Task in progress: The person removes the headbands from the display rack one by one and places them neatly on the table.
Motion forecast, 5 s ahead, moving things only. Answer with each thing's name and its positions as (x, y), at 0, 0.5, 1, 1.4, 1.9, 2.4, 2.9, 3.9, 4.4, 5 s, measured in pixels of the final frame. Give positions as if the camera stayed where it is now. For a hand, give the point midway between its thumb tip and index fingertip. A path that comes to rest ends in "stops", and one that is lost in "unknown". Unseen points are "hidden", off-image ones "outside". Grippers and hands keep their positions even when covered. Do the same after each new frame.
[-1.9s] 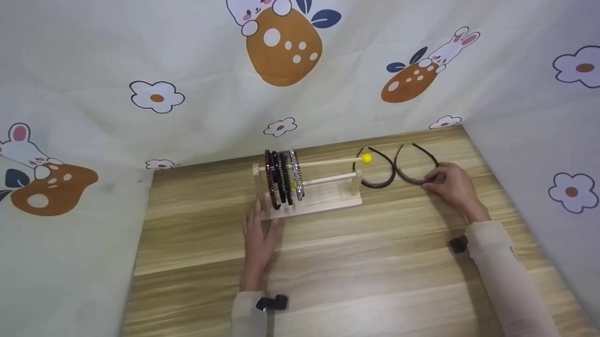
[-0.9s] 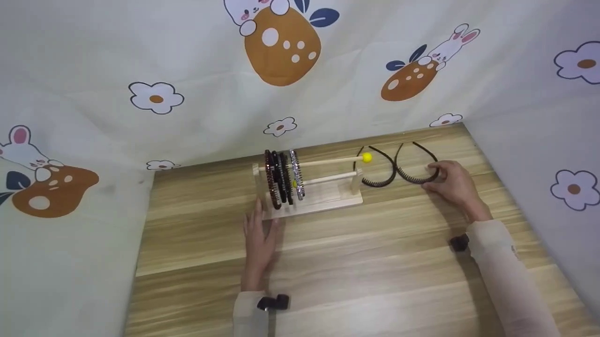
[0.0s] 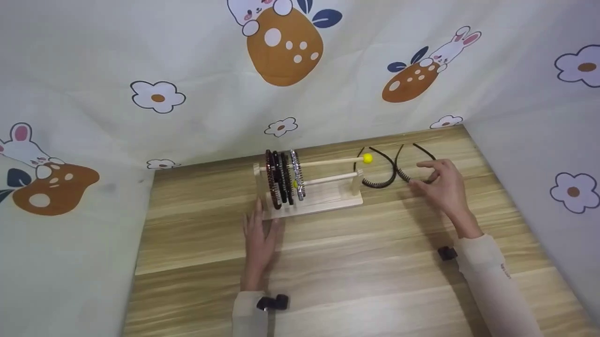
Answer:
right hand: (411, 176) (400, 176) (384, 178) (371, 180) (353, 183) (338, 186) (325, 188) (301, 187) (295, 187) (293, 188)

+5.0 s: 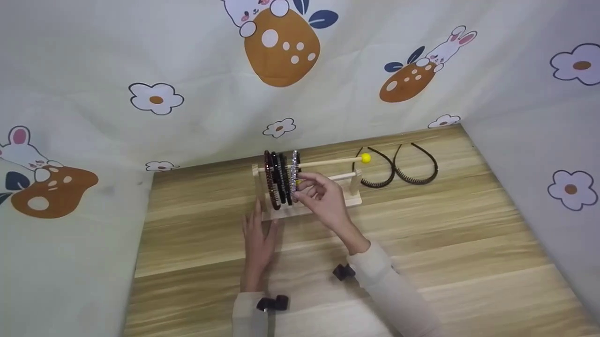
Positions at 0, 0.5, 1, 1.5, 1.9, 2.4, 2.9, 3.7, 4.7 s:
silver rhinestone headband: (294, 172) (295, 171) (296, 170) (298, 170) (302, 170) (305, 170) (308, 170) (314, 169) (321, 168)
right hand: (292, 189) (291, 187) (293, 186) (298, 185) (301, 181) (306, 180) (310, 179) (316, 175) (324, 174)

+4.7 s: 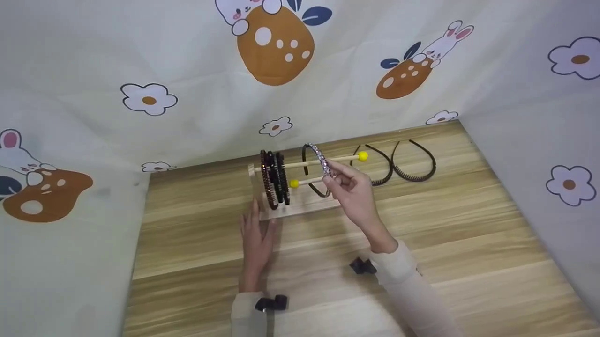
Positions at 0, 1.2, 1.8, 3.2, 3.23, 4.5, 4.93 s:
silver rhinestone headband: (318, 167) (330, 162) (340, 157) (365, 147) (365, 147) (382, 139) (393, 143)
right hand: (321, 173) (334, 169) (344, 164) (367, 154) (368, 154) (381, 152) (394, 155)

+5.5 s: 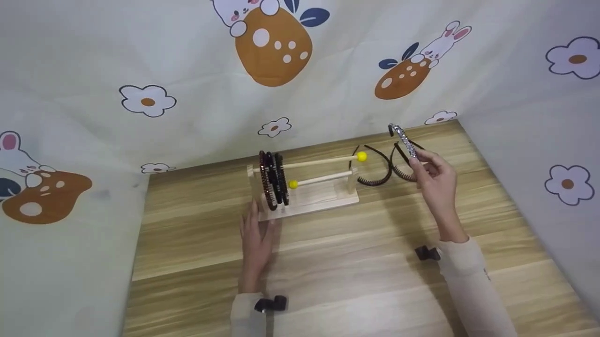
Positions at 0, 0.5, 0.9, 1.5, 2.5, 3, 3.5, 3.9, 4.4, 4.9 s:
silver rhinestone headband: (404, 147) (416, 146) (427, 144) (441, 145) (456, 151) (458, 156) stops
right hand: (409, 159) (420, 164) (429, 168) (440, 170) (456, 173) (460, 176) (458, 178) (456, 178) (458, 176) (457, 170)

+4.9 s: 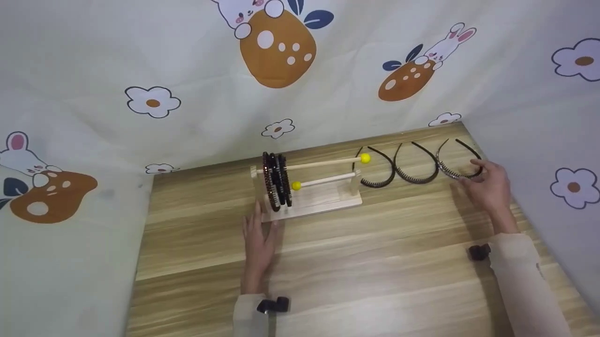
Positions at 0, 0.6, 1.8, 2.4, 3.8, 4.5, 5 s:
right hand: (461, 173) (449, 167) (394, 167) (353, 176) (298, 189) (284, 192) (281, 194)

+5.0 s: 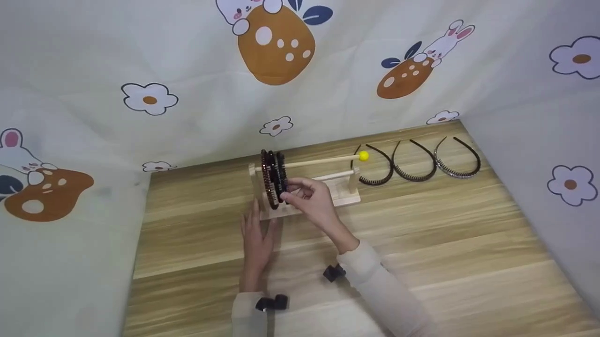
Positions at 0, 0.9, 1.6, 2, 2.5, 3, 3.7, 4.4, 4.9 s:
black toothed headband: (282, 175) (286, 171) (289, 168) (292, 166) (300, 162) (314, 157) (332, 151) (347, 146) (359, 145)
right hand: (280, 192) (285, 188) (290, 184) (295, 183) (302, 179) (316, 174) (334, 168) (346, 163) (360, 163)

